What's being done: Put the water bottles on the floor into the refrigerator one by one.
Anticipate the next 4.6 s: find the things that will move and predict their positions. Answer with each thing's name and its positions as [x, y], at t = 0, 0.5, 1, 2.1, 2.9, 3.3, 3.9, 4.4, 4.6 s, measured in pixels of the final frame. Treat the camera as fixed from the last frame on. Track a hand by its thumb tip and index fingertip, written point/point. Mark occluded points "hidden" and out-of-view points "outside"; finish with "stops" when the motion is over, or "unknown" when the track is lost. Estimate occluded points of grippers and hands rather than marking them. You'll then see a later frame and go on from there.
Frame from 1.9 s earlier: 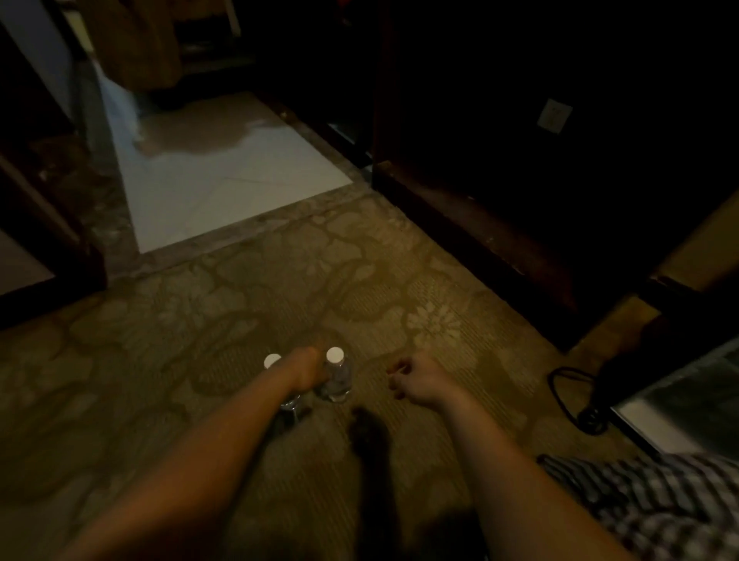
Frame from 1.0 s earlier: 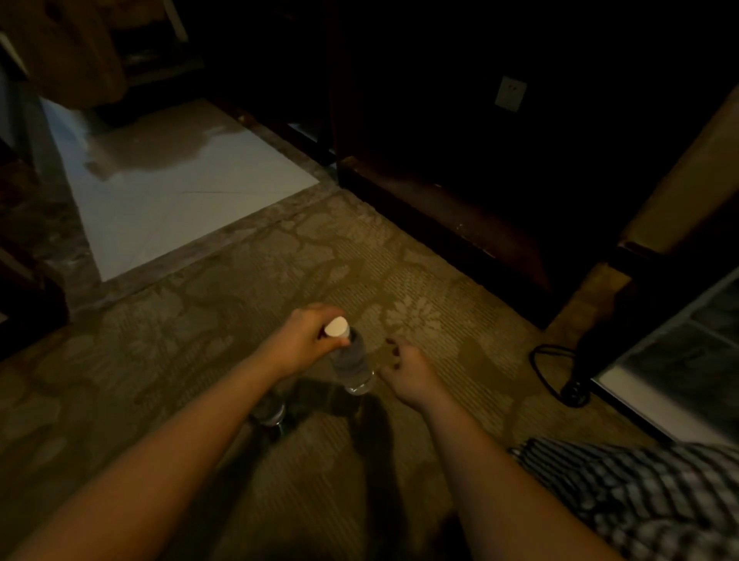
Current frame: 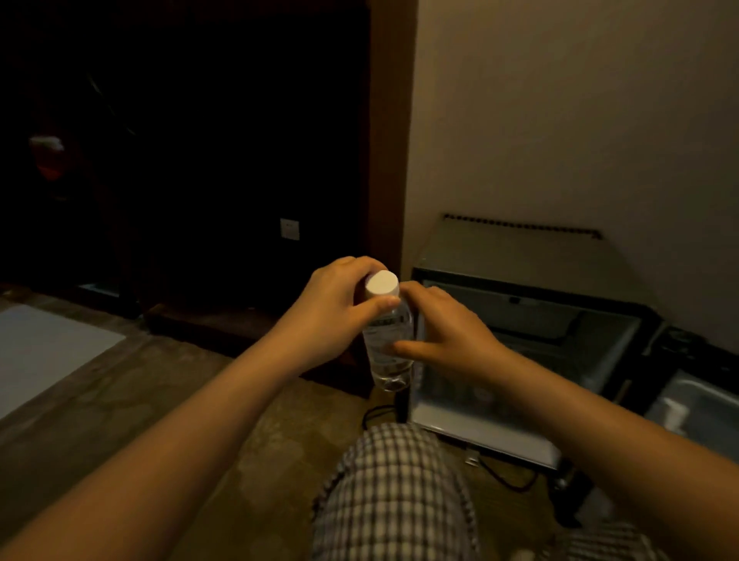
clear water bottle with white cap: [388, 332] [538, 339] [545, 390] [540, 406] [543, 373] [544, 369] [544, 369] hidden hidden
left hand: [400, 292]/[398, 272] [566, 300]/[556, 289] [547, 353]/[548, 365] [521, 404]/[533, 417] [513, 416]/[513, 415] [509, 415]/[510, 409] [501, 406]/[497, 416] [449, 339]/[439, 340] [388, 337]/[384, 337]
right hand: [384, 341]/[384, 293] [534, 342]/[538, 300] [535, 388]/[554, 372] [535, 416]/[554, 408] [547, 410]/[539, 408] [531, 418]/[534, 420] [530, 401]/[520, 400] [483, 326]/[476, 328] [423, 313]/[417, 315]

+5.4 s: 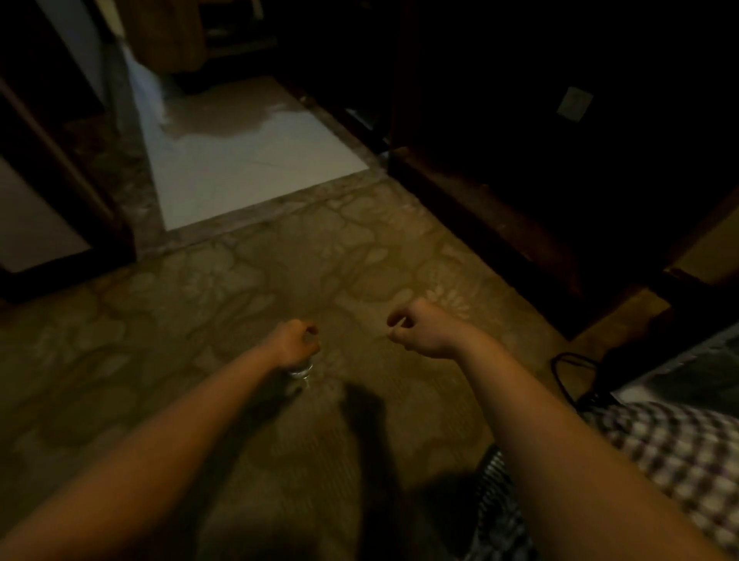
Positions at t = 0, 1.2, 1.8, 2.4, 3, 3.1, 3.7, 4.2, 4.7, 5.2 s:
clear water bottle with white cap: [300, 363] [338, 357] [523, 334] outside outside outside outside [721, 534] outside outside
left hand: [318, 343]/[317, 333] [337, 337]/[335, 326] [566, 303]/[526, 275] outside outside outside outside [725, 496]/[716, 505] outside outside
right hand: [388, 328]/[387, 321] [368, 360]/[379, 327] [485, 346]/[510, 282] outside outside outside outside outside outside outside

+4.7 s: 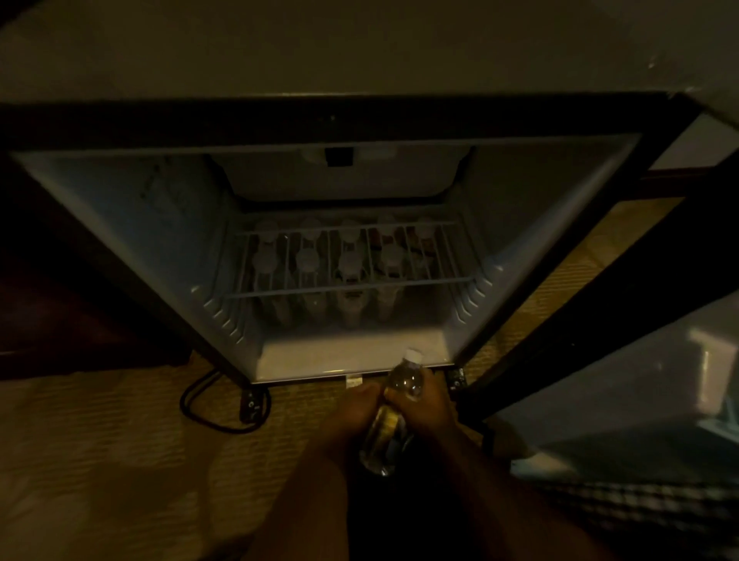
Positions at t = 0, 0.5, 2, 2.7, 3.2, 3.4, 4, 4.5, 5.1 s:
clear water bottle with white cap: [393, 414] [423, 322] [440, 278] hidden hidden hidden hidden hidden hidden
left hand: [387, 389]/[401, 397] [396, 322]/[415, 332] [403, 344]/[403, 353] unknown
right hand: [381, 394]/[406, 373] [411, 324]/[434, 302] [438, 331]/[427, 332] unknown

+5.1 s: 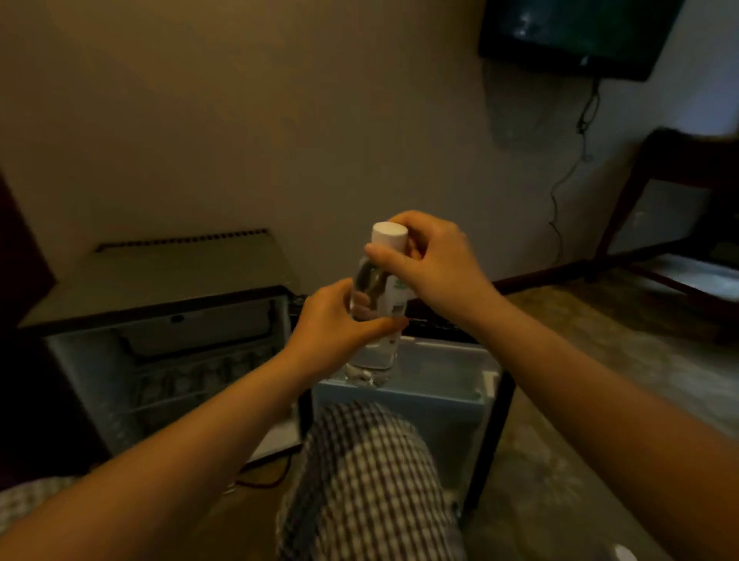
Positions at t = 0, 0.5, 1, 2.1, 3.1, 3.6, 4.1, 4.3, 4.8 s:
clear water bottle with white cap: [379, 305] [176, 356] [120, 372] [115, 366] [111, 357] stops
clear water bottle with white cap: outside outside outside outside outside outside outside outside [622, 527]
left hand: [403, 321]/[382, 305] [210, 371]/[203, 350] [132, 390]/[132, 383] [126, 390]/[125, 382] [358, 368]/[357, 355] outside outside outside [581, 560]/[564, 500]
right hand: [364, 247]/[374, 240] [173, 340]/[182, 314] [112, 374]/[123, 345] [131, 366]/[139, 355] [377, 383]/[366, 360] outside outside outside [587, 434]/[578, 442]

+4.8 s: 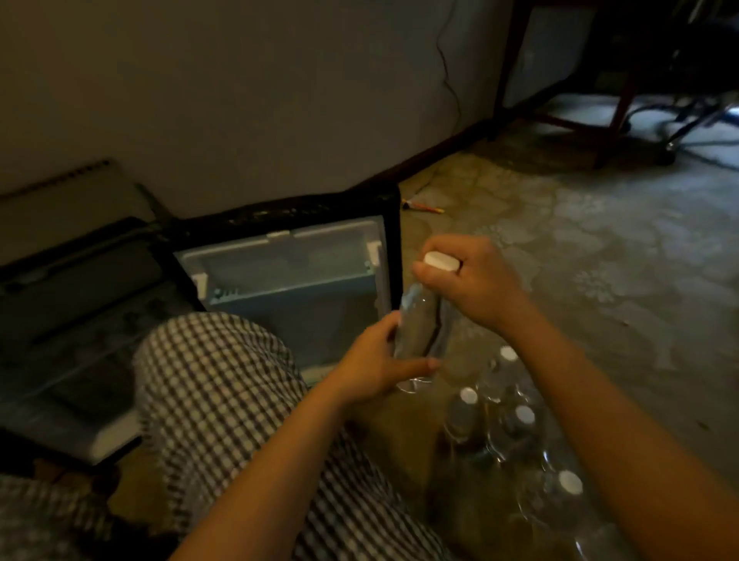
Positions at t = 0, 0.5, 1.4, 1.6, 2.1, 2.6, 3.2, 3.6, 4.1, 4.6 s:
clear water bottle with white cap: [424, 324] [97, 211] outside outside [15, 338] [28, 334] [32, 323] stops
left hand: [439, 364]/[429, 326] [164, 253]/[150, 232] [15, 370]/[18, 363] [18, 379]/[11, 374] [38, 363]/[38, 352] [42, 359]/[49, 354] [57, 349]/[67, 354] [122, 280]/[134, 283] [374, 323]/[370, 320] [463, 420]/[459, 424]
right hand: [412, 262]/[417, 273] [87, 204]/[108, 147] outside outside/[2, 332] [17, 332]/[28, 323] [17, 327]/[41, 323] [73, 331]/[85, 322] [151, 264]/[154, 254] [409, 312]/[405, 301] [511, 423]/[513, 398]

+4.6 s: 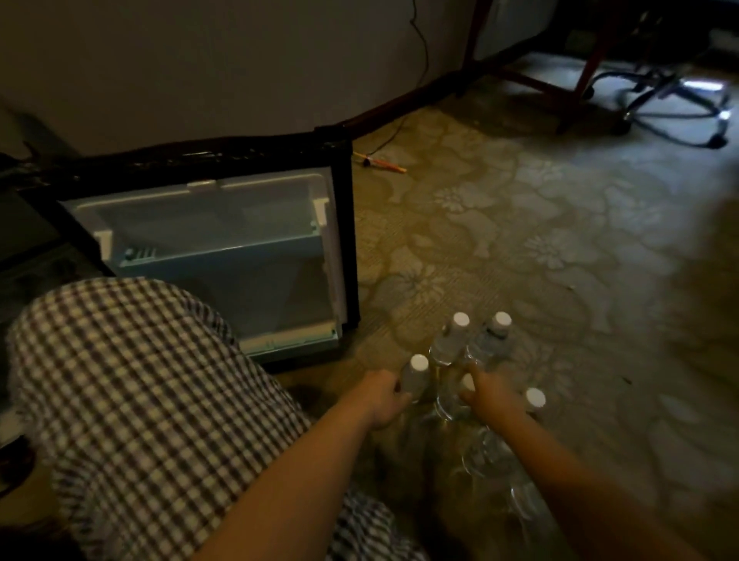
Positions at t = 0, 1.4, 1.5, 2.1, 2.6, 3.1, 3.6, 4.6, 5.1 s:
clear water bottle with white cap: [456, 394] outside outside outside outside outside outside outside outside
left hand: [412, 392]/[408, 395] [126, 177]/[77, 141] [44, 176]/outside outside outside outside outside [13, 234]/[35, 227] [335, 287]/[335, 279]
right hand: [460, 390]/[464, 365] [28, 11]/outside outside outside outside outside outside [57, 205]/[54, 190] [362, 280]/[355, 269]

